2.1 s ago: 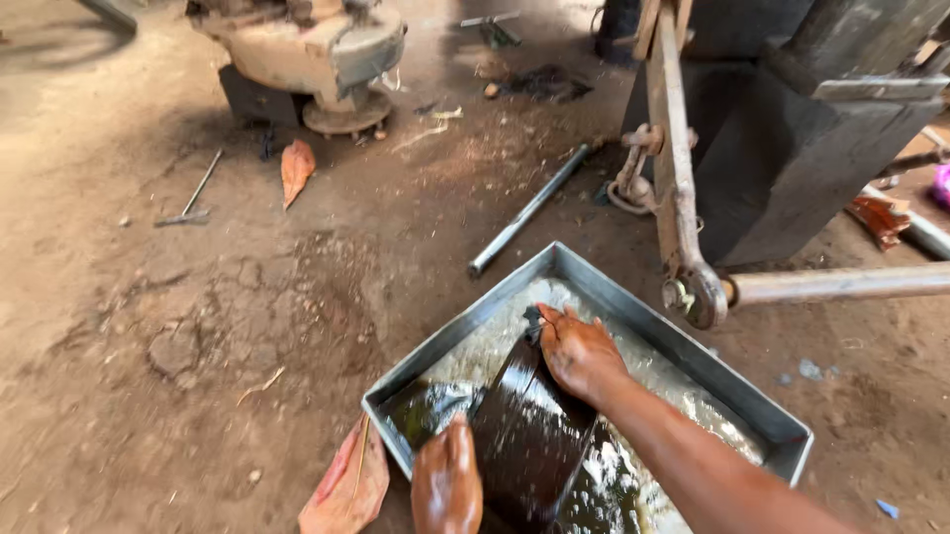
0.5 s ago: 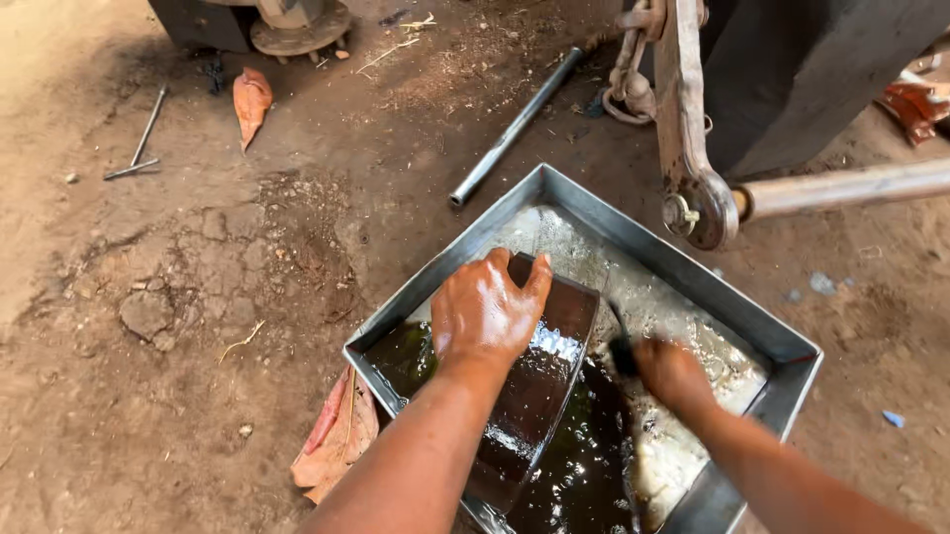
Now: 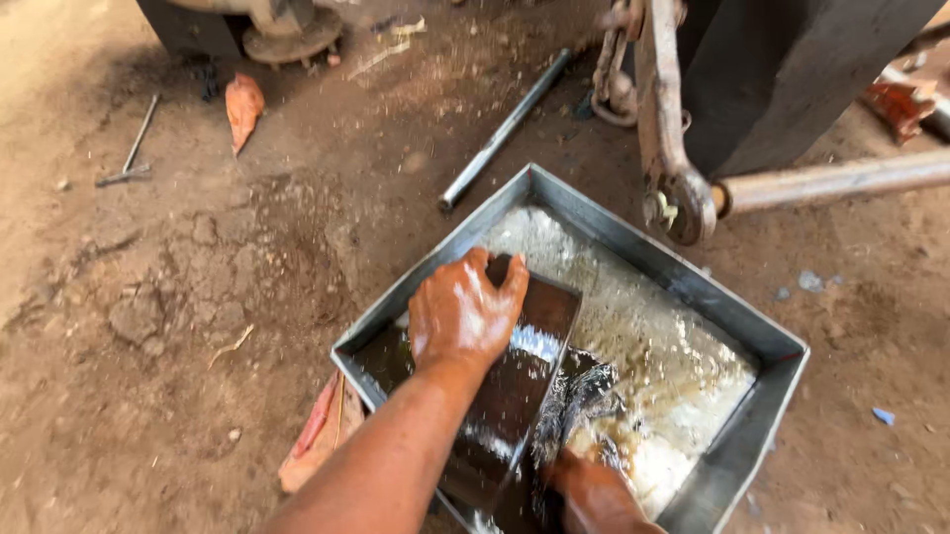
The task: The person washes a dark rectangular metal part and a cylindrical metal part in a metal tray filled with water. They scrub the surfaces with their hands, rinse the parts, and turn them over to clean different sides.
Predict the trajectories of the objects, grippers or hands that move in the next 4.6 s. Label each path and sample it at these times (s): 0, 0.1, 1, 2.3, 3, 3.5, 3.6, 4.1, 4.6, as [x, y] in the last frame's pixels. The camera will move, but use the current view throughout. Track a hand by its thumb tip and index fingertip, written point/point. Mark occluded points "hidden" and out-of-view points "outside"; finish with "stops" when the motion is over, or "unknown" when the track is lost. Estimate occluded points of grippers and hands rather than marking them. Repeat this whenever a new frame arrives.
dark cylindrical metal drum: [505, 393] [504, 396] [512, 390] [506, 390] [503, 389] [513, 384] [511, 388] [505, 423] [505, 423]
small dark scrubbing rag: [549, 478] [552, 502] hidden [543, 475] [562, 442] [629, 353] [658, 322] [504, 270] [530, 246]
left hand: [523, 258]/[484, 263] [521, 256]/[483, 262] [519, 265]/[483, 268] [509, 267]/[475, 270] [511, 265]/[477, 270] [507, 267]/[484, 273] [507, 267]/[485, 278] [580, 383]/[559, 323] [559, 337]/[550, 303]
right hand: [551, 470]/[545, 447] [553, 496]/[538, 473] [522, 405]/[529, 377] [567, 452]/[565, 423] [560, 445]/[556, 444] [630, 320]/[610, 325] [666, 269]/[640, 289] [482, 205]/[498, 262] [500, 221]/[506, 272]

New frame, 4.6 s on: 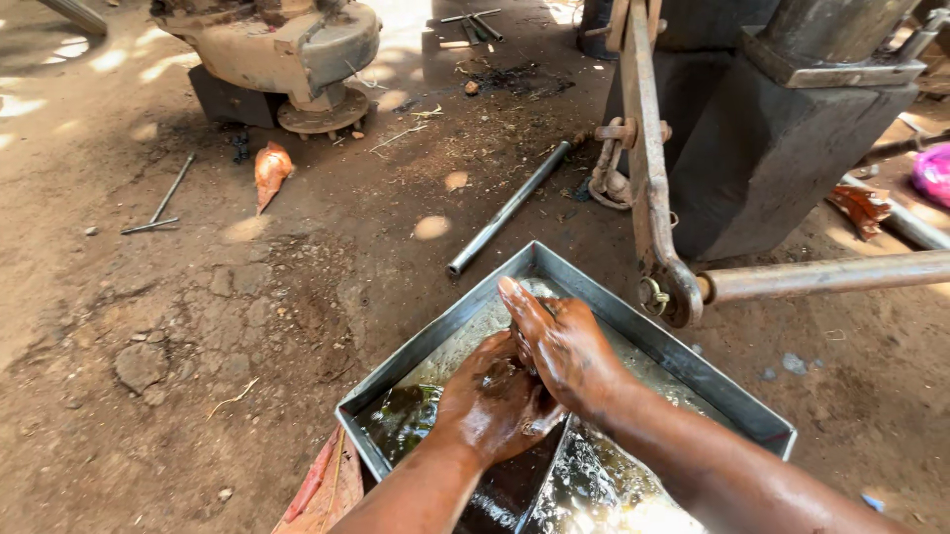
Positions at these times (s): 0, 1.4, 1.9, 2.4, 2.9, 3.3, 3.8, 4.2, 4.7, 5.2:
dark cylindrical metal drum: [517, 475] [519, 436] [520, 438] [514, 452] [509, 463] stops
small dark scrubbing rag: [537, 319] [590, 373] [574, 405] [559, 462] [544, 489] [544, 489] hidden hidden hidden hidden
left hand: [559, 404]/[550, 371] [515, 348]/[508, 344] [513, 350]/[506, 341] [518, 344]/[507, 344] stops
right hand: [511, 295]/[512, 340] [595, 372]/[593, 360] [552, 400]/[554, 403] [553, 453]/[560, 439] [526, 456]/[531, 456] [538, 447]/[539, 455] [540, 451]/[530, 461] [542, 458]/[527, 463] [534, 456]/[530, 467] [540, 458]/[536, 453]

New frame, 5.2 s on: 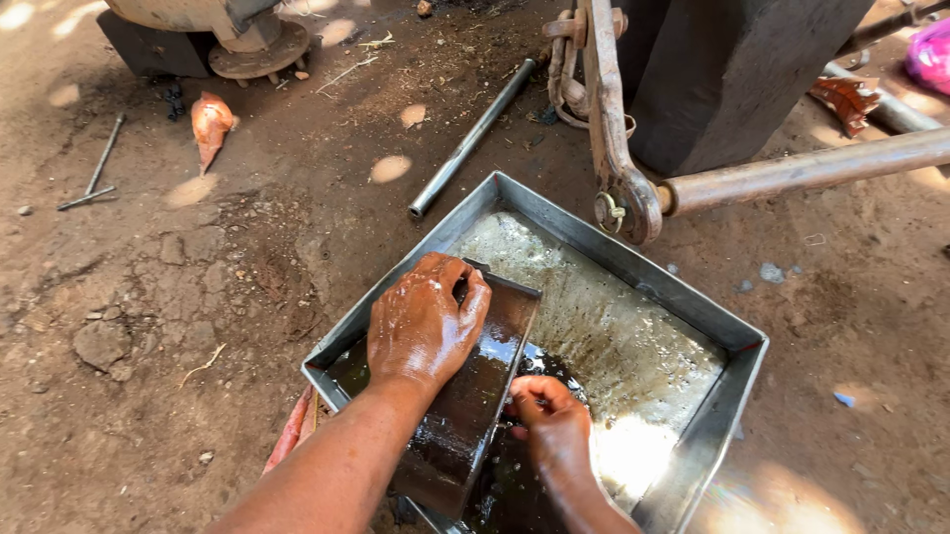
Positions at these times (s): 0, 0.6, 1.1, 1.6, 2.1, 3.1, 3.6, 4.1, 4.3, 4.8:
right hand: [518, 390]/[515, 385] [518, 386]/[521, 395] [524, 381]/[513, 395] [525, 377]/[512, 393] [523, 378]/[512, 394] [496, 374]/[492, 383] [511, 384]/[498, 376] [488, 406]/[490, 379] [492, 392]/[490, 365] [500, 399]/[500, 369]

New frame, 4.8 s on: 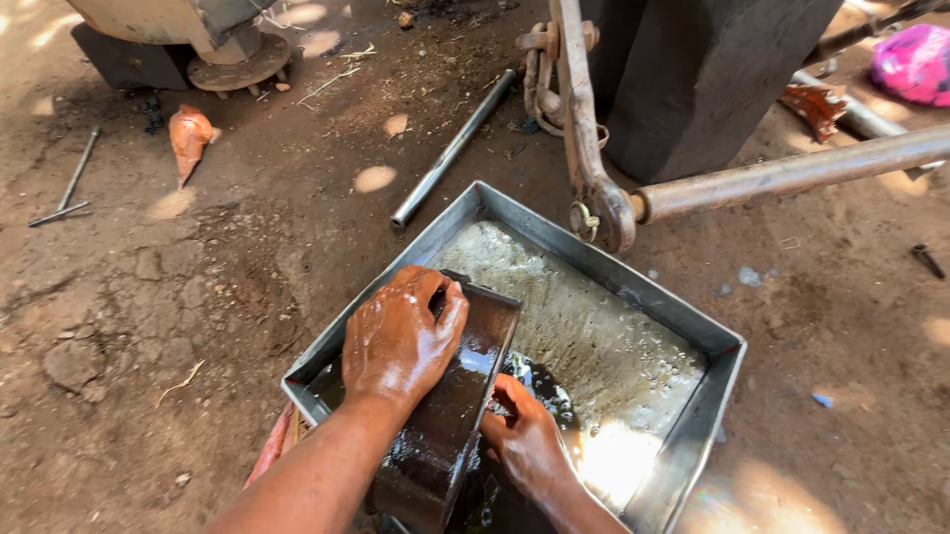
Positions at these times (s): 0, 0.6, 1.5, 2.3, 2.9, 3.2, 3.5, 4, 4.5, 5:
right hand: [484, 415]/[483, 384] [513, 453]/[515, 432] [491, 376]/[473, 378] [514, 398]/[531, 415] [480, 400]/[467, 394] [490, 394]/[488, 402] [495, 396]/[496, 408] [474, 395]/[466, 390] [487, 393]/[496, 408] [490, 385]/[487, 388]

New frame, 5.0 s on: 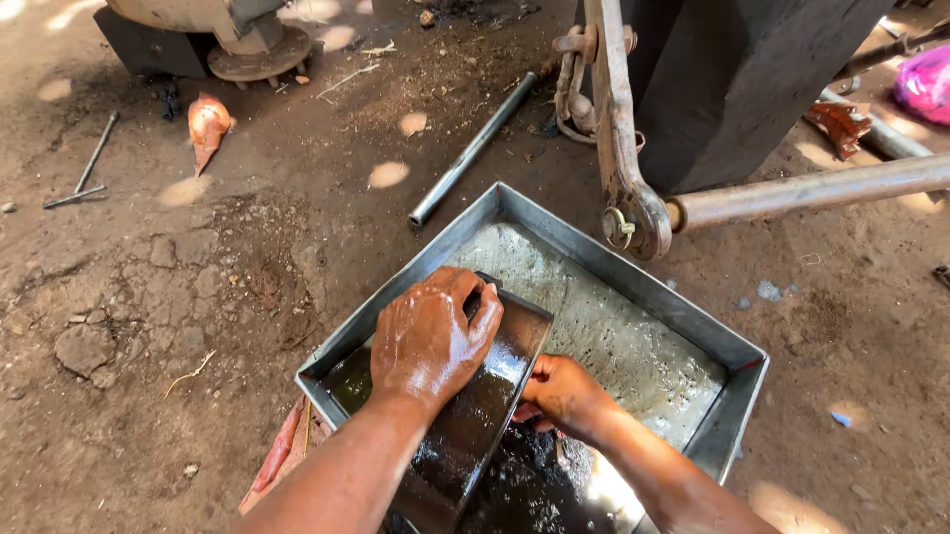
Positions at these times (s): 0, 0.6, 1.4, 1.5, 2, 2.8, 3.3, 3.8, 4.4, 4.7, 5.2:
dark cylindrical metal drum: [466, 412] [463, 409] [465, 412] [469, 409] [472, 401] [482, 429] [481, 388] [473, 401] [500, 425] [499, 446] [504, 395]
small dark scrubbing rag: hidden hidden hidden hidden [577, 354] hidden hidden [522, 314] [615, 455] [615, 449] [614, 439]
left hand: [491, 288]/[473, 293] [491, 289]/[472, 291] [488, 292]/[470, 298] [489, 290]/[470, 297] [485, 274]/[472, 288] [504, 253]/[475, 264] [485, 301]/[450, 295] [487, 307]/[433, 307] [502, 393]/[446, 381] [500, 429]/[452, 401] [519, 342]/[447, 281]
right hand: [506, 383]/[503, 385] [506, 381]/[508, 386] [543, 472]/[553, 465] [545, 471]/[555, 469] [585, 336]/[576, 348] [494, 365]/[515, 304] [506, 274]/[507, 254] [503, 322]/[507, 280] [618, 391]/[621, 405] [573, 437]/[580, 385] [521, 386]/[557, 398]

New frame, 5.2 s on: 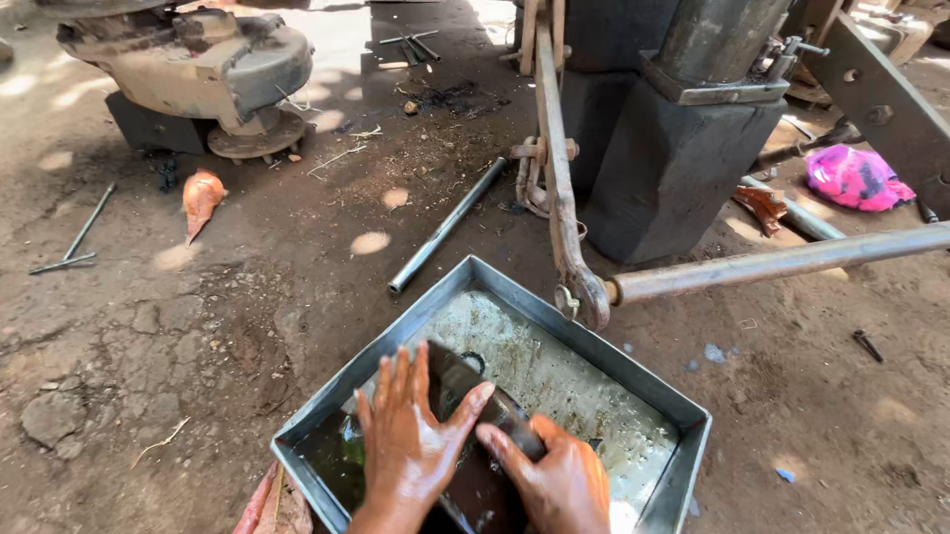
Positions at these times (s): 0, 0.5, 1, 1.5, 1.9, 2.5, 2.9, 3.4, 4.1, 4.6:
dark cylindrical metal drum: [472, 445] [491, 443] [492, 457] [474, 450] [477, 422] [484, 440] [482, 420] [478, 421] [466, 414] [477, 416]
small dark scrubbing rag: [579, 491] [579, 484] [578, 494] [576, 504] [542, 508] hidden hidden hidden [526, 435] outside
left hand: [485, 394]/[421, 339] [507, 395]/[444, 343] [490, 386]/[440, 346] [504, 406]/[470, 335] [510, 422]/[483, 339] [525, 441]/[536, 374] [531, 415]/[518, 349] [526, 423]/[514, 355] [526, 389]/[509, 338] [498, 370]/[480, 321]
right hand: [487, 435]/[522, 448] [573, 466]/[574, 471] [544, 512]/[545, 516] [594, 483]/[576, 478] [544, 525]/[545, 491] outside/[524, 529] [514, 453]/[521, 428] [489, 448]/[500, 426] [529, 435]/[526, 444] outside

